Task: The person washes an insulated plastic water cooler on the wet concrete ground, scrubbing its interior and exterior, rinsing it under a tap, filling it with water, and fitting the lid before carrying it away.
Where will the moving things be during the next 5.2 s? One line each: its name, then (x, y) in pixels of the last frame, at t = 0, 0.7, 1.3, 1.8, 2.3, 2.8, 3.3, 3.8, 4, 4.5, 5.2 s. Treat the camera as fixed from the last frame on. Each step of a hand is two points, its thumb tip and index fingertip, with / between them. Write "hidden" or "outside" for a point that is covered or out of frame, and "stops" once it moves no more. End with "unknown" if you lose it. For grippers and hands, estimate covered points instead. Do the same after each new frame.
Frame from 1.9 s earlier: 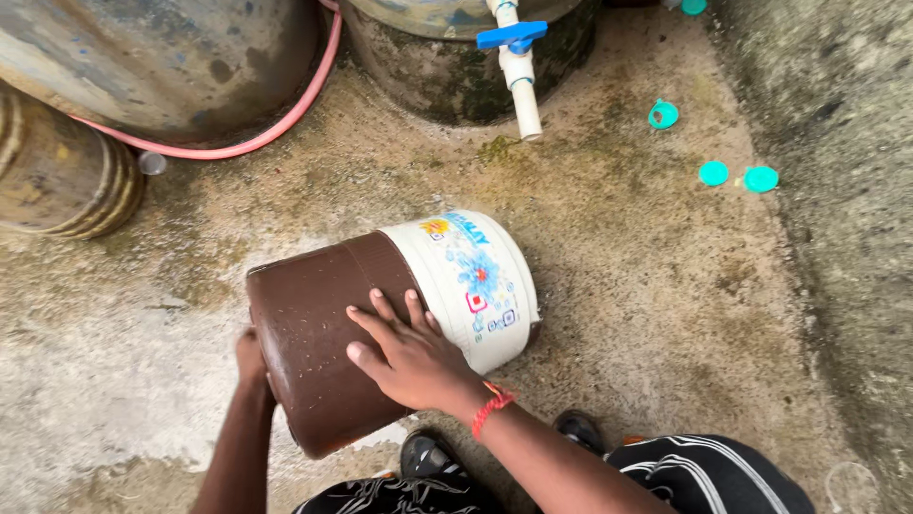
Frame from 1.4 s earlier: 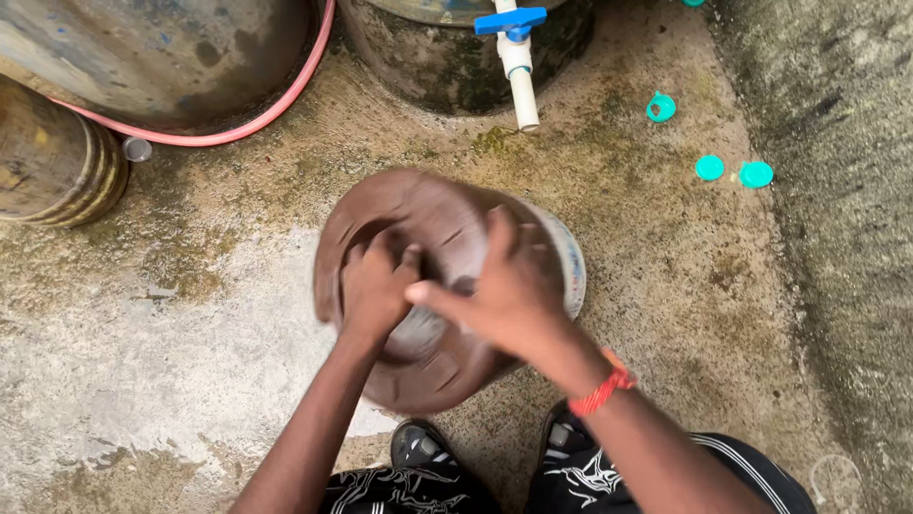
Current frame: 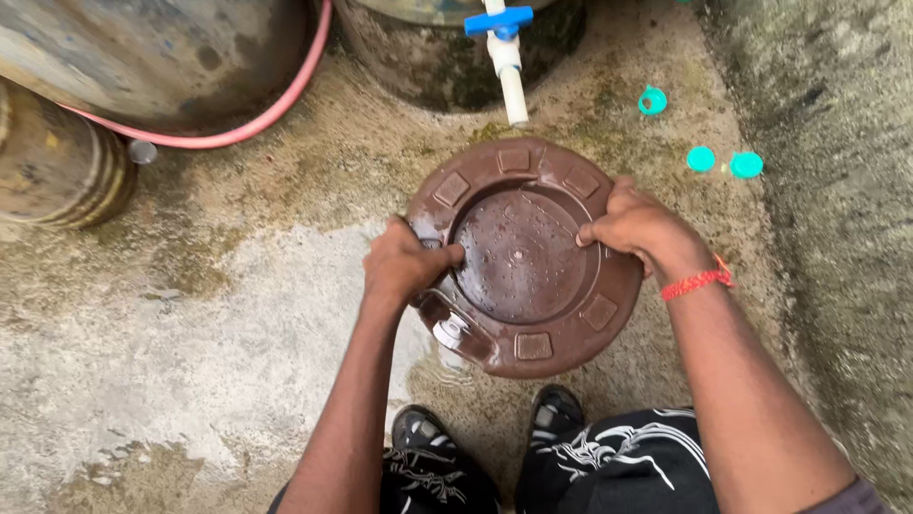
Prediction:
brown and white insulated water cooler: (522, 260) (513, 260) (505, 270) (492, 267) (493, 272) (508, 279) stops
left hand: (463, 258)/(410, 246) (457, 237)/(397, 235) (450, 247)/(380, 241) (435, 233)/(374, 231) (437, 222)/(388, 193) (426, 266)/(404, 243) (470, 257)/(435, 215) (820, 185)/outside unknown
right hand: (579, 238)/(612, 194) (563, 249)/(608, 187) (546, 217)/(594, 210) (530, 210)/(585, 198) (547, 212)/(579, 202) outside unknown

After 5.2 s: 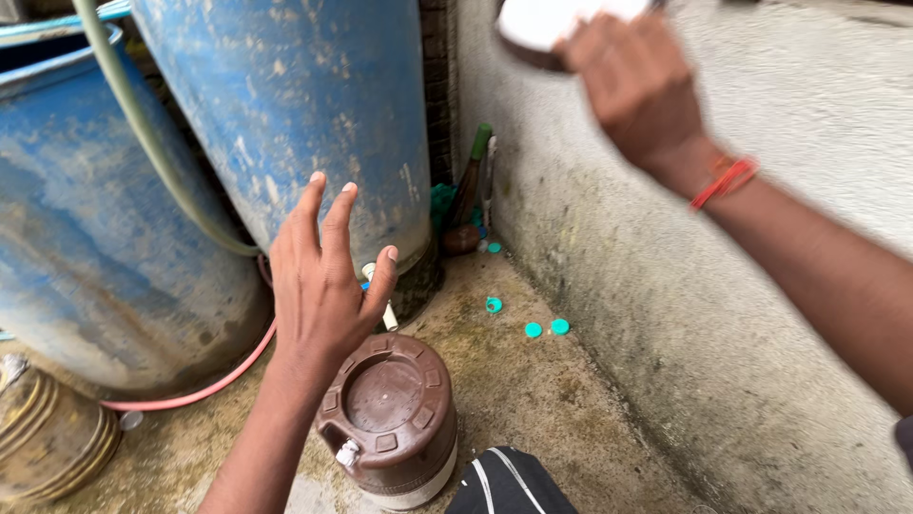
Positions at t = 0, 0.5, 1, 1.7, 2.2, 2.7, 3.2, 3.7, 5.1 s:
round brown lid with white underside: (571, 26) (388, 273) (380, 358) (383, 359) (462, 317) (360, 351) (285, 375) (293, 377) (294, 376)
left hand: (386, 252)/(343, 187) (344, 312)/(352, 327) (337, 386)/(354, 385) (349, 371)/(352, 358) (378, 389)/(377, 382) (340, 375)/(340, 372) (275, 394)/(275, 400) (281, 393)/(284, 401) (285, 389)/(286, 401)
right hand: (580, 64)/(585, 50) (409, 315)/(392, 294) (402, 398)/(378, 381) (417, 355)/(423, 340) (493, 328)/(488, 321) (413, 341)/(410, 333) (412, 389)/(412, 379) (418, 394)/(416, 385) (425, 393)/(413, 379)

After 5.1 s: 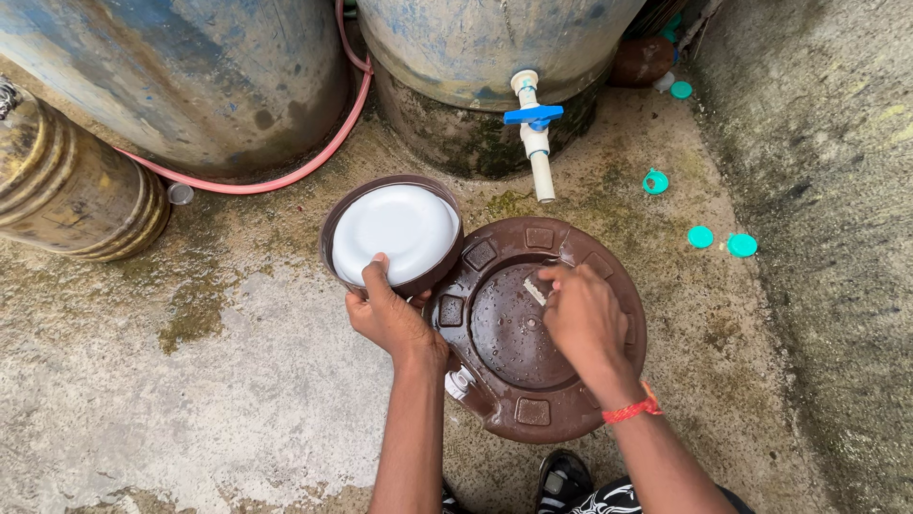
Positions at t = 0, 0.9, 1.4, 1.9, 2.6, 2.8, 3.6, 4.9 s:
brown and white insulated water cooler: (535, 330) (535, 330) (535, 330) (535, 330) (535, 330) (535, 330) (535, 330) (322, 353)
round brown lid with white underside: (391, 237) (397, 236) (399, 237) (400, 237) (399, 236) (400, 235) (593, 218) (592, 229)
left hand: (377, 255)/(373, 263) (385, 256)/(380, 262) (385, 256)/(380, 262) (387, 255)/(382, 263) (385, 253)/(381, 264) (386, 252)/(383, 263) (491, 252)/(451, 236) (256, 374)/(234, 366)
right hand: (558, 302)/(544, 275) (564, 288)/(564, 261) (562, 289)/(559, 261) (562, 289)/(556, 261) (559, 298)/(535, 260) (576, 294)/(552, 257) (622, 231)/(633, 211) (620, 240)/(632, 225)

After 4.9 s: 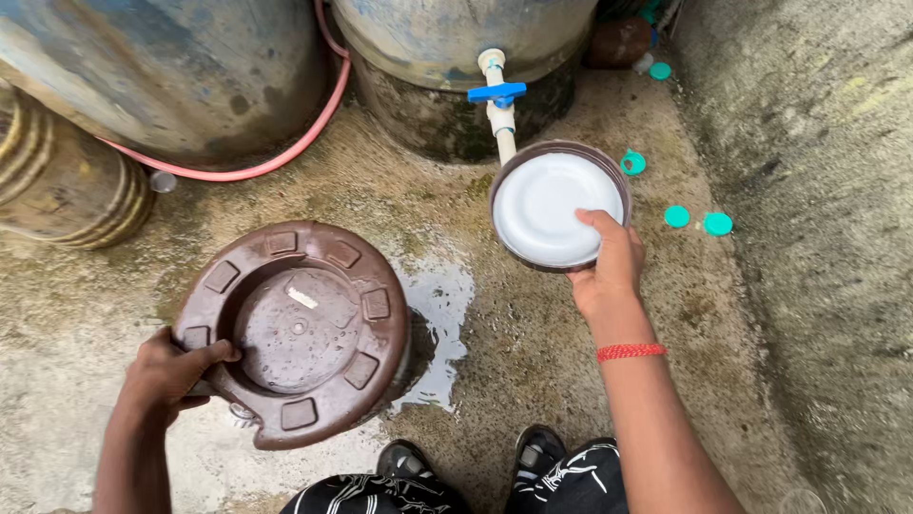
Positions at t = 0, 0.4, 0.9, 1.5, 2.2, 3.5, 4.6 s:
brown and white insulated water cooler: (300, 333) (276, 342) (292, 322) stops
round brown lid with white underside: (559, 206) (543, 236) (520, 236) (496, 237) (500, 234) (495, 243) (478, 249)
left hand: (236, 354)/(216, 347) (200, 361)/(185, 370) (293, 207)/(245, 177) (502, 99)/(466, 105) (503, 97)/(473, 102) (451, 234)/(465, 243) (471, 246)/(442, 260)
right hand: (584, 215)/(599, 202) (560, 237)/(572, 236) (539, 239)/(548, 241) (513, 250)/(531, 246) (514, 247)/(530, 243) (522, 242)/(536, 214) (538, 244)/(541, 256)

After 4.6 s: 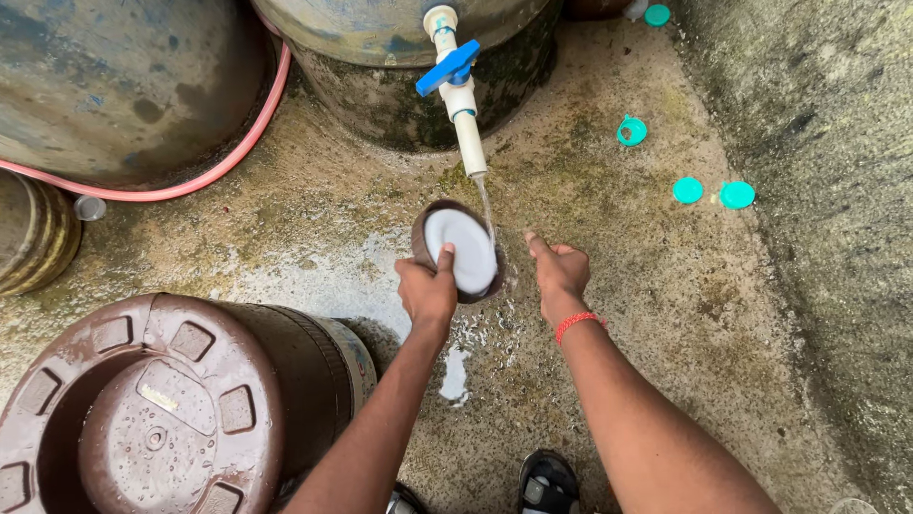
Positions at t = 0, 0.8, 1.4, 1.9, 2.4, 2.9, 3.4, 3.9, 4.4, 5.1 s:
brown and white insulated water cooler: (193, 411) (193, 411) (193, 411) (193, 411) (193, 411) (193, 411) (193, 411) (193, 411) (203, 429) (275, 358)
round brown lid with white underside: (458, 250) (497, 245) (493, 230) (480, 242) (495, 249) (483, 254) (475, 257) (510, 261) (511, 248) (278, 275)
left hand: (449, 249)/(418, 267) (443, 234)/(443, 255) (456, 238)/(475, 238) (444, 236)/(456, 238) (433, 211)/(395, 209) (470, 43)/(439, 62) (471, 63)/(450, 62) (456, 108)/(428, 57) (79, 374)/(67, 364) (208, 386)/(161, 421)
right hand: (528, 236)/(532, 248) (521, 242)/(514, 243) (516, 231)/(522, 230) (506, 238)/(511, 233) (513, 242)/(518, 240) (505, 256)/(527, 230) (504, 257)/(517, 239) (524, 253)/(540, 242) (521, 262)/(548, 235) (296, 319)/(334, 227)

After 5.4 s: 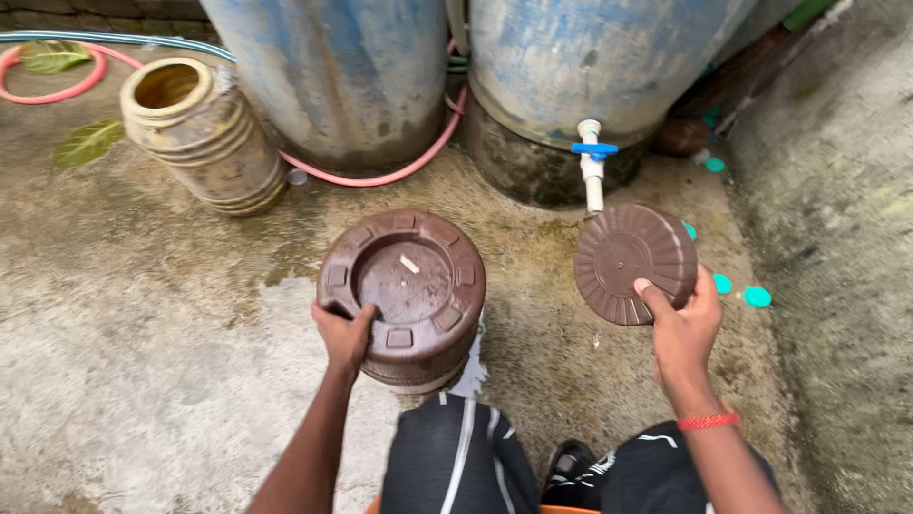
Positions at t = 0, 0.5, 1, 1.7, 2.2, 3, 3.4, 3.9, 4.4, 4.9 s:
brown and white insulated water cooler: (404, 300) (489, 296) (506, 323) (518, 323) (529, 361) (484, 276) (486, 275) (513, 288) (519, 295) (518, 301)
round brown lid with white underside: (635, 264) (719, 291) (782, 301) (783, 301) (752, 294) (740, 304) (746, 304) (752, 293) (584, 252) (533, 272)
left hand: (381, 298)/(323, 288) (550, 295)/(491, 258) (618, 350)/(586, 304) (430, 263)/(408, 254) (463, 277)/(459, 300) (455, 187)/(421, 210) (512, 257)/(484, 266) (533, 268)/(517, 289) (465, 231)/(469, 246) (499, 247)/(482, 256)
right hand: (641, 288)/(672, 260) (712, 304)/(758, 304) (776, 316)/(820, 325) (774, 315)/(820, 322) (744, 314)/(793, 309) (728, 316)/(775, 319) (735, 316)/(785, 318) (740, 307)/(789, 304) (612, 262)/(634, 254) (565, 268)/(589, 253)

